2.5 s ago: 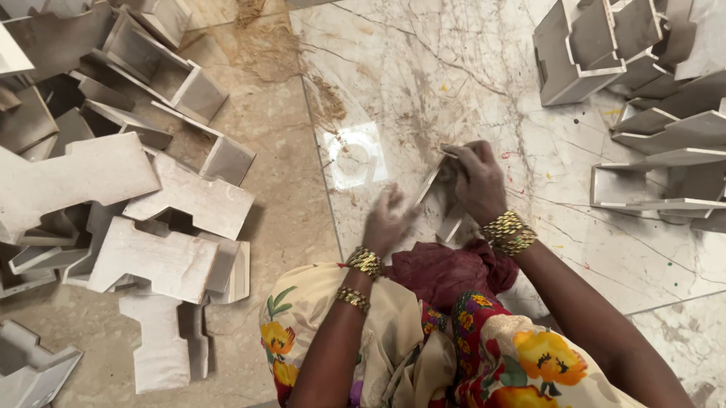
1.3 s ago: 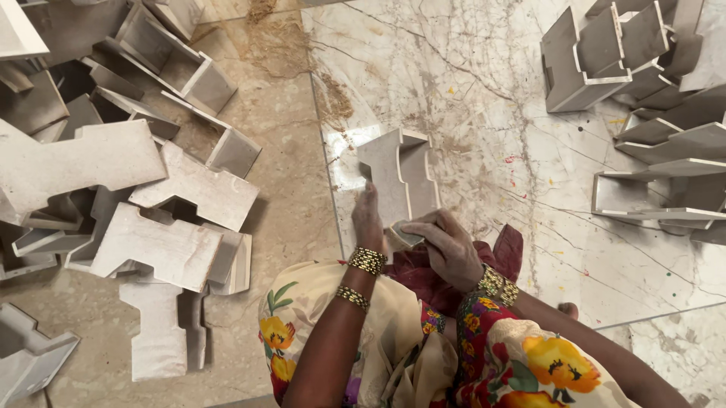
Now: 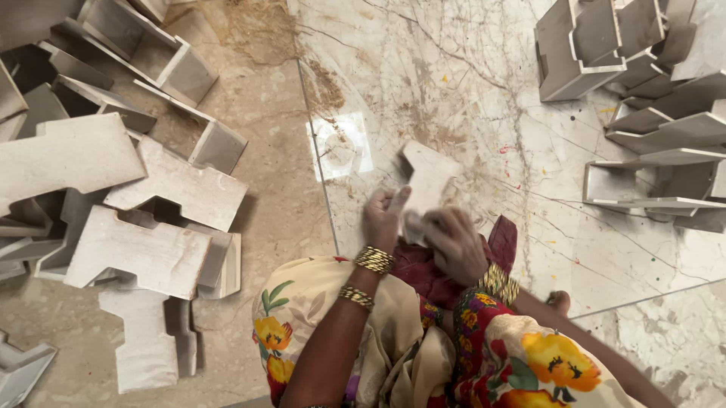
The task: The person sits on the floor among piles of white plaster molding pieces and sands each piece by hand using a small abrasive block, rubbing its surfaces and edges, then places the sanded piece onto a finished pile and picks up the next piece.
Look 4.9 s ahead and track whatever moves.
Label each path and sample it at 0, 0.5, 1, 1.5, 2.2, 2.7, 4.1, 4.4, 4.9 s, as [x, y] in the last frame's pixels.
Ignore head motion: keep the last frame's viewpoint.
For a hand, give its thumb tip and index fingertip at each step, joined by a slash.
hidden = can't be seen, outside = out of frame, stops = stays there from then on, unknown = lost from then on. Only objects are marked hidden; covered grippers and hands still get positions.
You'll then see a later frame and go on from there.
white notched plaster molding piece: [425, 181] [413, 184] [413, 180] [415, 188] [396, 185] [411, 195] [416, 196] [412, 191] [386, 172]
small dark abrasive block: [415, 224] [468, 176] [429, 189] [460, 150] hidden hidden hidden [468, 144] [410, 208]
left hand: [404, 188]/[399, 200] [439, 215]/[420, 201] [412, 198]/[382, 176] [379, 186]/[402, 185] [356, 184]/[398, 182] [368, 188]/[412, 188] [417, 198]/[386, 164] [400, 190]/[374, 166] [352, 173]/[381, 173]
right hand: [430, 219]/[415, 206] [469, 183]/[467, 174] [438, 186]/[442, 172] [463, 169]/[458, 157] [423, 200]/[422, 183] [413, 201]/[399, 185] [419, 199]/[418, 188] [475, 156]/[464, 145] [425, 207]/[412, 190]

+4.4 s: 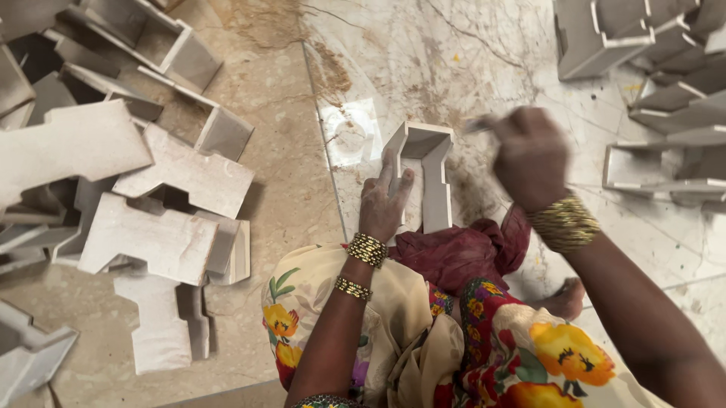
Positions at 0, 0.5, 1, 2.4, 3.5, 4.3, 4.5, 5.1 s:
white notched plaster molding piece: [422, 176] [396, 157] [392, 155] [442, 176] [326, 142] [267, 96] [168, 47] [150, 110]
small dark abrasive block: [481, 125] [419, 192] [404, 222] [497, 133] [518, 150] [475, 156] [476, 158] [548, 96]
left hand: [410, 175]/[383, 151] [360, 158]/[390, 157] [356, 158]/[387, 156] [420, 190]/[406, 153] [323, 156]/[330, 157] [278, 119]/[283, 118] [205, 83]/[194, 85] [423, 173]/[417, 161]
right hand: [488, 138]/[476, 126] [435, 191]/[421, 174] [419, 237]/[393, 220] [493, 143]/[479, 133] [512, 150]/[500, 134] [474, 159]/[468, 152] [473, 166]/[471, 156] [552, 87]/[579, 60]

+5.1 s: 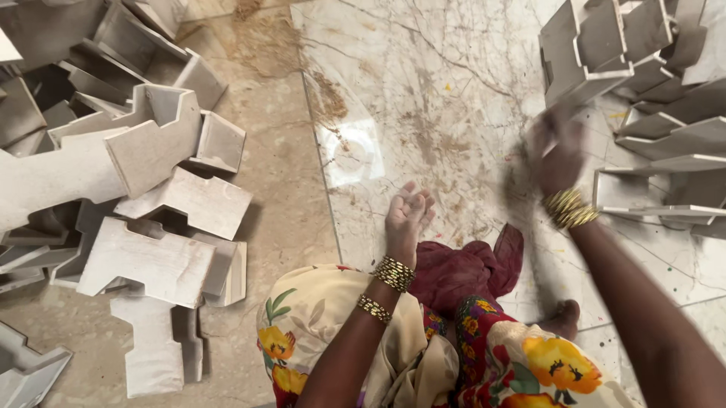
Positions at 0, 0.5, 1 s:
small dark abrasive block: [535, 124] [606, 63] [463, 205]
white notched plaster molding piece: [582, 57] [572, 69] [443, 174]
right hand: [539, 116]/[562, 91] [587, 76]/[593, 83] [467, 218]/[473, 206]

